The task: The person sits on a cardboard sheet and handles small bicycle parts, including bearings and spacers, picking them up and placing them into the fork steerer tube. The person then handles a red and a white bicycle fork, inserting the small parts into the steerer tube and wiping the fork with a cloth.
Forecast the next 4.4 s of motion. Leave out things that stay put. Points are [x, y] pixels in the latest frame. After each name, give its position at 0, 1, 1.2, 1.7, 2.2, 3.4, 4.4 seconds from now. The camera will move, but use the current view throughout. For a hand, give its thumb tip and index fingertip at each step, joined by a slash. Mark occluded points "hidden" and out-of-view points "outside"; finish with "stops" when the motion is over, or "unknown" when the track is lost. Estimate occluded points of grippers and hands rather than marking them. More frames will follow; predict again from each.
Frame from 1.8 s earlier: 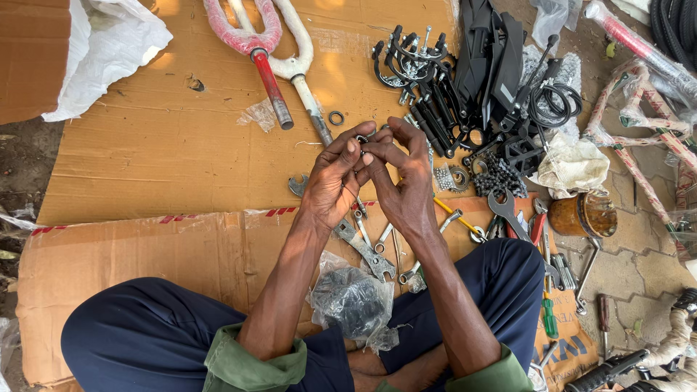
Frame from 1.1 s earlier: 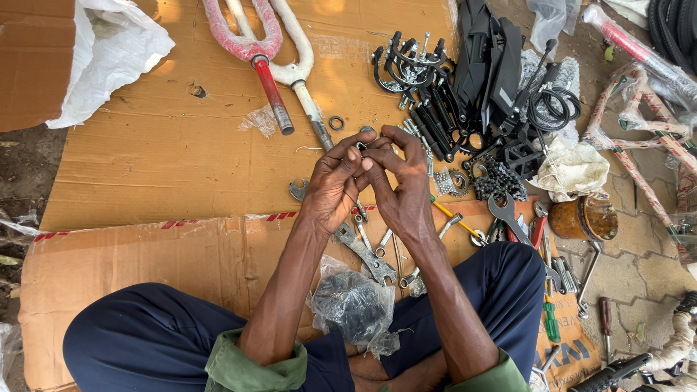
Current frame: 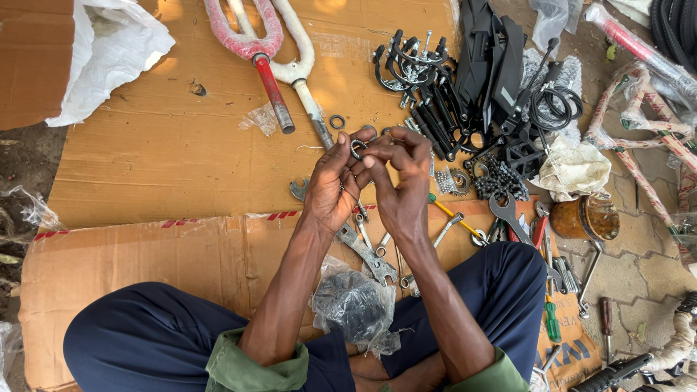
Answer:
left hand: [340, 136]/[369, 133] [332, 134]/[366, 134] [332, 136]/[364, 134] [344, 142]/[366, 135] [335, 138]/[360, 131] [334, 139]/[361, 131] [323, 138]/[364, 136]
right hand: [366, 162]/[370, 153] [339, 199]/[339, 179] [344, 198]/[347, 185] [365, 162]/[370, 154] [343, 197]/[343, 173] [361, 173]/[361, 167] [341, 203]/[338, 177]

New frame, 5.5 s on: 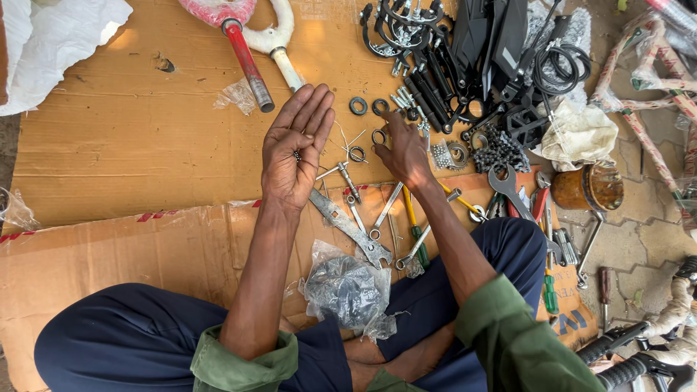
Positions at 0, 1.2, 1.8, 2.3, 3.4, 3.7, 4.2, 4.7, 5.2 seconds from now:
black ring-shaped bearing cup: hidden [354, 105] [329, 165] [338, 138] [337, 130] [333, 132] [336, 134] [343, 139] [342, 136]
bunch of small steel bearing balls: [296, 156] [295, 157] [315, 172] [314, 173] hidden hidden hidden hidden hidden
left hand: [312, 140]/[311, 89] [259, 103]/[309, 82] [279, 114]/[345, 111] [319, 127]/[346, 118] [318, 126]/[338, 114] [309, 120]/[338, 114] [308, 118]/[343, 117] [320, 123]/[347, 128] [323, 123]/[352, 121]
right hand: [376, 149]/[386, 118] [352, 117]/[382, 71] [332, 180]/[326, 118] [343, 169]/[345, 127] [341, 175]/[340, 134] [320, 195]/[319, 169] [338, 168]/[341, 157] [345, 158]/[344, 140] [343, 157]/[353, 131]

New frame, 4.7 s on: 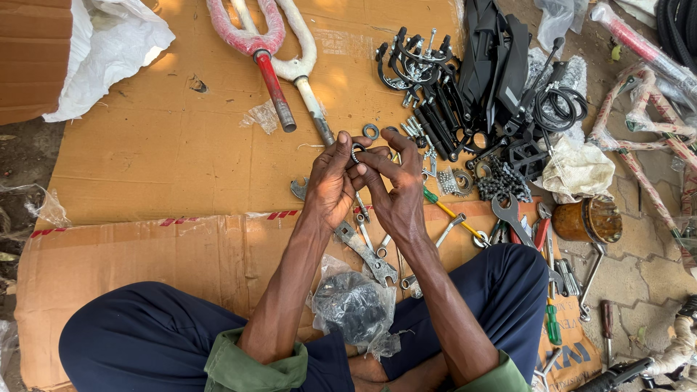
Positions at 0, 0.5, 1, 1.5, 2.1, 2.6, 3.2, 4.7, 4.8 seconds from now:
left hand: [339, 138]/[363, 143] [342, 138]/[367, 138] [335, 137]/[365, 136] [340, 140]/[363, 136] [324, 135]/[358, 136] [330, 136]/[361, 137] [338, 139]/[366, 143] [331, 139]/[363, 139] [329, 138]/[359, 135]
right hand: [360, 170]/[360, 154] [359, 169]/[369, 146] [338, 196]/[341, 183] [360, 161]/[362, 151] [337, 198]/[341, 173] [351, 180]/[351, 170] [366, 169]/[362, 154] [338, 197]/[339, 182] [339, 194]/[339, 183]

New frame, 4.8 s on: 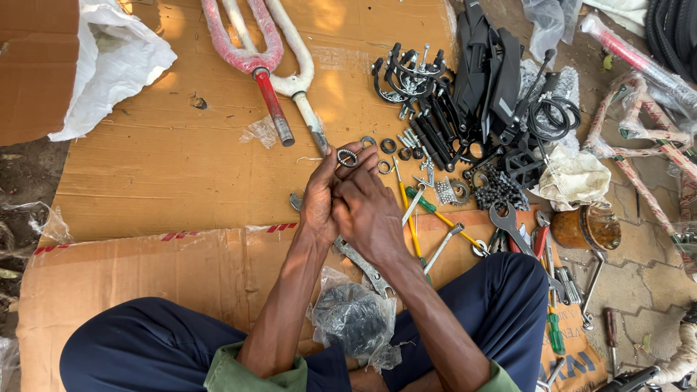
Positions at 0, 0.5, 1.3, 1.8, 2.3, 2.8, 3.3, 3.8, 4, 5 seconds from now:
black ring-shaped bearing cup: [346, 158] [355, 160] [365, 172] [349, 158] [351, 157] [356, 161] [352, 161] [348, 157] [348, 159] [356, 166]
left hand: [328, 149]/[358, 146] [341, 150]/[362, 146] [350, 151]/[375, 163] [327, 148]/[360, 144] [335, 151]/[357, 143] [343, 158]/[362, 148] [332, 152]/[364, 147] [327, 147]/[355, 142] [327, 147]/[357, 148] [337, 152]/[363, 145]
right hand: [338, 203]/[338, 193] [363, 175]/[363, 165] [351, 188]/[372, 136] [335, 207]/[336, 191] [362, 174]/[364, 169] [362, 177]/[359, 158] [339, 204]/[341, 190] [349, 191]/[347, 183] [359, 174]/[360, 165] [352, 189]/[377, 142]

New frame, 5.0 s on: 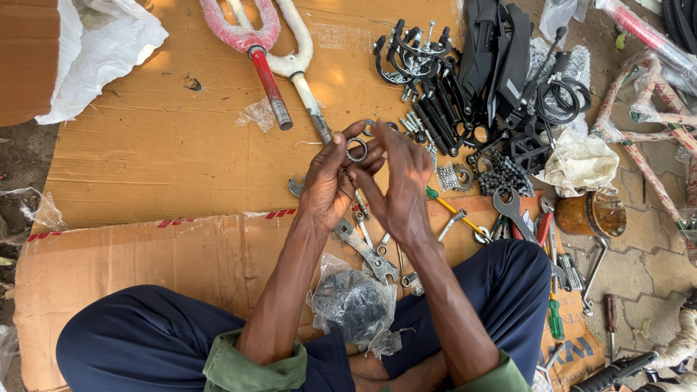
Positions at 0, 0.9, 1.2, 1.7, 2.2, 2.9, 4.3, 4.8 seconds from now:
black ring-shaped bearing cup: [356, 150] [392, 155] [388, 155] [380, 154] [372, 153] [362, 147] [355, 139] [345, 133]
left hand: [336, 136]/[364, 128] [280, 122]/[321, 107] [277, 121]/[321, 105] [272, 120]/[318, 103] [293, 120]/[327, 107] [349, 137]/[374, 118] [338, 134]/[364, 116] [323, 126]/[356, 117]
right hand: [352, 175]/[379, 125] [389, 164]/[400, 133] [385, 151]/[394, 120] [378, 142]/[375, 119] [366, 163]/[378, 123] [361, 172]/[385, 97] [384, 147]/[399, 128] [335, 185]/[335, 171]

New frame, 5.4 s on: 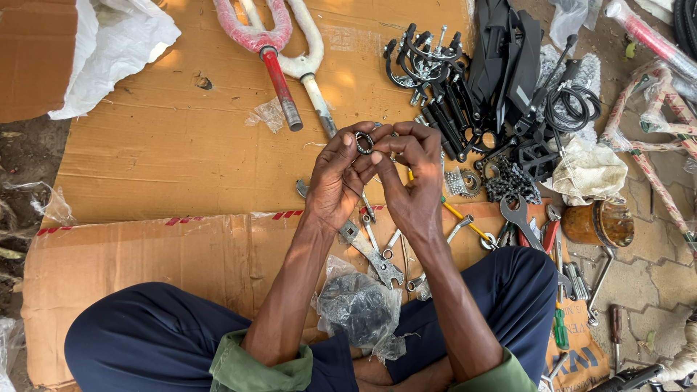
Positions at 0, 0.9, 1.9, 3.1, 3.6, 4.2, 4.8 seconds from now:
black ring-shaped bearing cup: [364, 143] [371, 154] [370, 156] [375, 168] [374, 155] [370, 154] [367, 155]
left hand: [347, 138]/[367, 128] [352, 136]/[380, 146] [353, 137]/[382, 149] [365, 141]/[389, 157] [360, 146]/[381, 143] [355, 140]/[377, 138] [348, 138]/[376, 146]
right hand: [374, 157]/[380, 147] [380, 164]/[381, 155] [383, 169]/[385, 158] [368, 187]/[384, 138] [376, 166]/[379, 157] [364, 181]/[374, 142] [372, 180]/[385, 153]

